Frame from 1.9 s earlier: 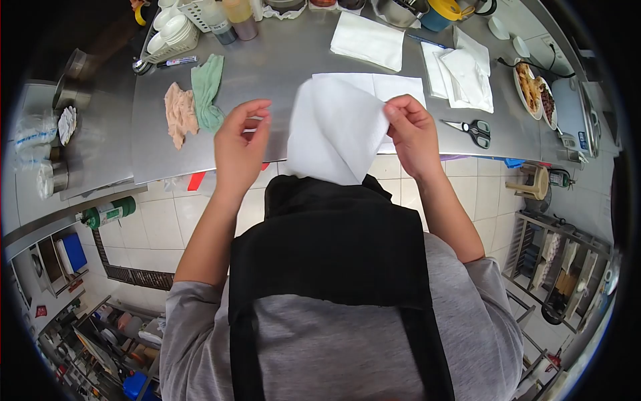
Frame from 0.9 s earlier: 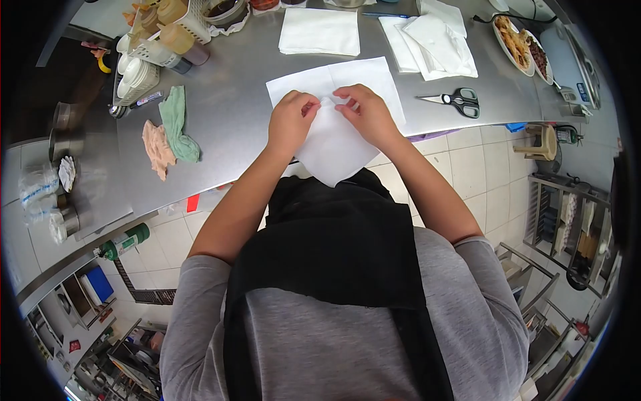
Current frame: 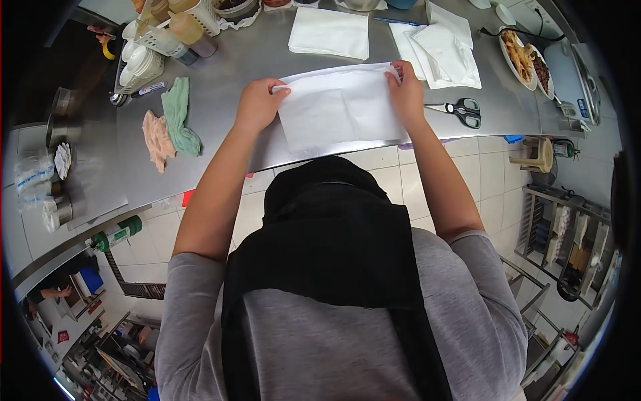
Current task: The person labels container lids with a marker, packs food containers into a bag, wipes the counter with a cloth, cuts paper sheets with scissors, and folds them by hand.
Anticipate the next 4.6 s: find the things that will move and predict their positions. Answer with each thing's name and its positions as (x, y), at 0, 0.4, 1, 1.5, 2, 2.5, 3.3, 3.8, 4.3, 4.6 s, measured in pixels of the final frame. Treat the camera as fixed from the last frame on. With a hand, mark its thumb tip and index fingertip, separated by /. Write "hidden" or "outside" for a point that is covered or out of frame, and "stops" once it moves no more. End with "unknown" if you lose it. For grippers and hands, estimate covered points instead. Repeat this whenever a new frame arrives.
white paper sheet: (340, 110) (338, 107) (337, 107) (342, 104) (311, 91) stops
white paper sheet: hidden hidden hidden hidden hidden (453, 44) (356, 100) (358, 102) (385, 97) (335, 82)
folded white paper sheet: hidden hidden hidden hidden hidden (442, 40) (340, 97) (327, 98) (228, 74) (227, 79)
left hand: (290, 91)/(281, 89) (288, 87)/(274, 87) (287, 84)/(272, 84) (332, 112)/(322, 82) (318, 120)/(312, 87) (322, 127)/(315, 90) (338, 112)/(340, 108) (315, 98)/(320, 98) (268, 96)/(249, 68) (336, 123)/(337, 110)
right hand: (387, 73)/(394, 66) (385, 68)/(392, 58) (383, 67)/(389, 56) (332, 97)/(328, 74) (419, 72)/(428, 55) (448, 64)/(450, 61) (341, 126)/(349, 118) (369, 110)/(365, 117) (402, 90)/(396, 90) (365, 85)/(351, 88)

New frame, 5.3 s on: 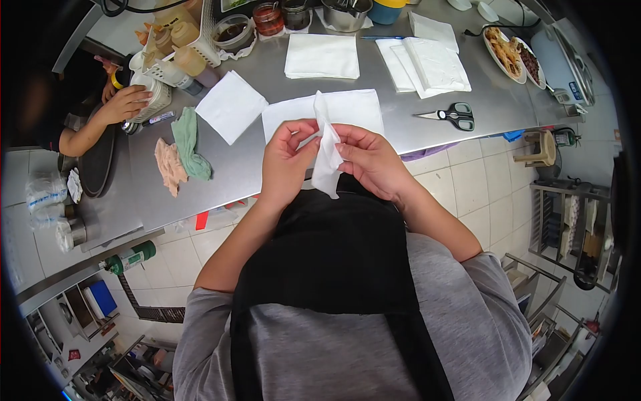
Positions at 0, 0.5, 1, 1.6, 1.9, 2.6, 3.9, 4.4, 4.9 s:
white paper sheet: (327, 145) (336, 130) (341, 141) (327, 135) (312, 132) (318, 131) stops
left hand: (317, 142)/(313, 121) (339, 157)/(328, 133) (332, 151)/(331, 146) (315, 150)/(319, 147) (262, 130)/(272, 130) (210, 136)/(203, 127) (164, 191)/(163, 189) (164, 191)/(164, 189) (163, 192)/(156, 188)
right hand: (338, 144)/(325, 132) (349, 136)/(341, 121) (346, 139)/(341, 122) (327, 148)/(322, 123) (341, 128)/(336, 102) (258, 9)/(260, 5) outside outside outside

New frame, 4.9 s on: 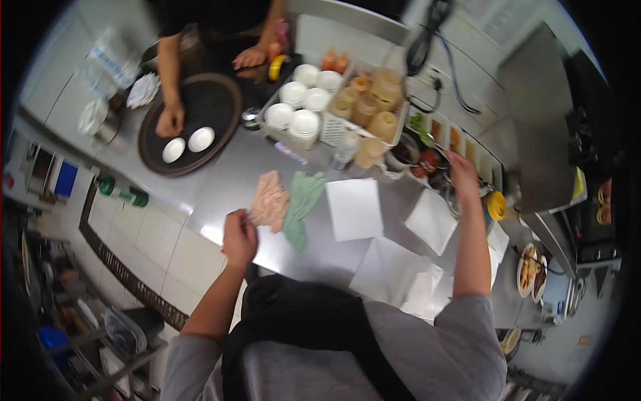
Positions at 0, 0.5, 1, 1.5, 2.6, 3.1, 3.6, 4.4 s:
metal spoon: (433, 144) (285, 158) (204, 141) (180, 150) hidden hidden hidden hidden
squeeze bottle of brown sauce: (364, 109) (364, 109) (364, 109) (364, 109) (364, 109) (364, 102) (351, 75) (241, 163)
left hand: (248, 222)/(244, 213) (169, 181)/(157, 169) (180, 163)/(168, 143) (182, 163)/(172, 143) (181, 167)/(156, 152) (181, 167)/(156, 152) stops
right hand: (449, 154)/(443, 153) (304, 164)/(301, 165) (211, 143)/(216, 143) (189, 161)/(195, 157) (375, 110)/(378, 106) (347, 99)/(360, 93) (340, 82)/(363, 64) (243, 141)/(239, 140)

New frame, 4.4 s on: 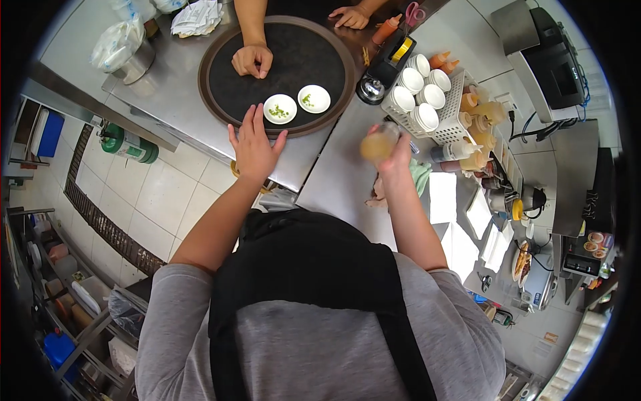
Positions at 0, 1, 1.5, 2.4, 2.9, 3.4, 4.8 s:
white paper sheet: (460, 251) (460, 251) (460, 251) (460, 251) (460, 251) (460, 251) (463, 265)
small white sauce dish: (279, 109) (283, 109) (287, 112) (288, 115) (318, 124) (318, 124) hidden
squeeze bottle of brown sauce: (380, 143) (365, 95) (330, 112) (316, 120) (449, 135) (453, 148) (453, 148)
left hand: (283, 132)/(259, 105) (289, 127)/(274, 98) (292, 129)/(279, 99) (294, 129)/(281, 102) (318, 159)/(313, 118) (439, 243)/(443, 239) (473, 258)/(478, 255)
right hand: (397, 126)/(385, 120) (348, 101)/(344, 90) (344, 118)/(336, 104) (312, 142)/(325, 117) (444, 141)/(463, 136) (470, 250)/(473, 247) (474, 266)/(483, 259)

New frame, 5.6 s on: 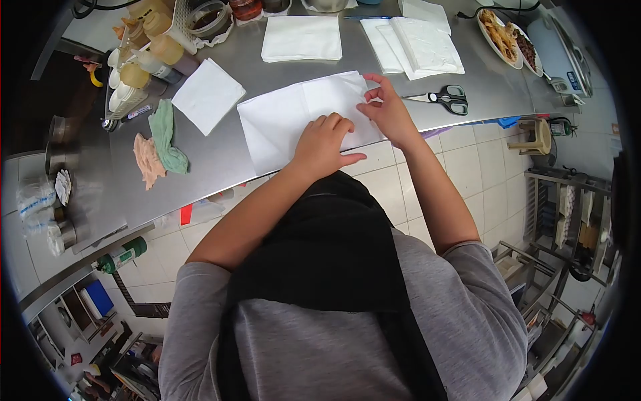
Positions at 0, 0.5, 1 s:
left hand: (357, 149)/(349, 133) (352, 137)/(343, 126) (343, 128)/(340, 122)
right hand: (358, 107)/(365, 79) (351, 96)/(361, 74) (357, 92)/(364, 75)

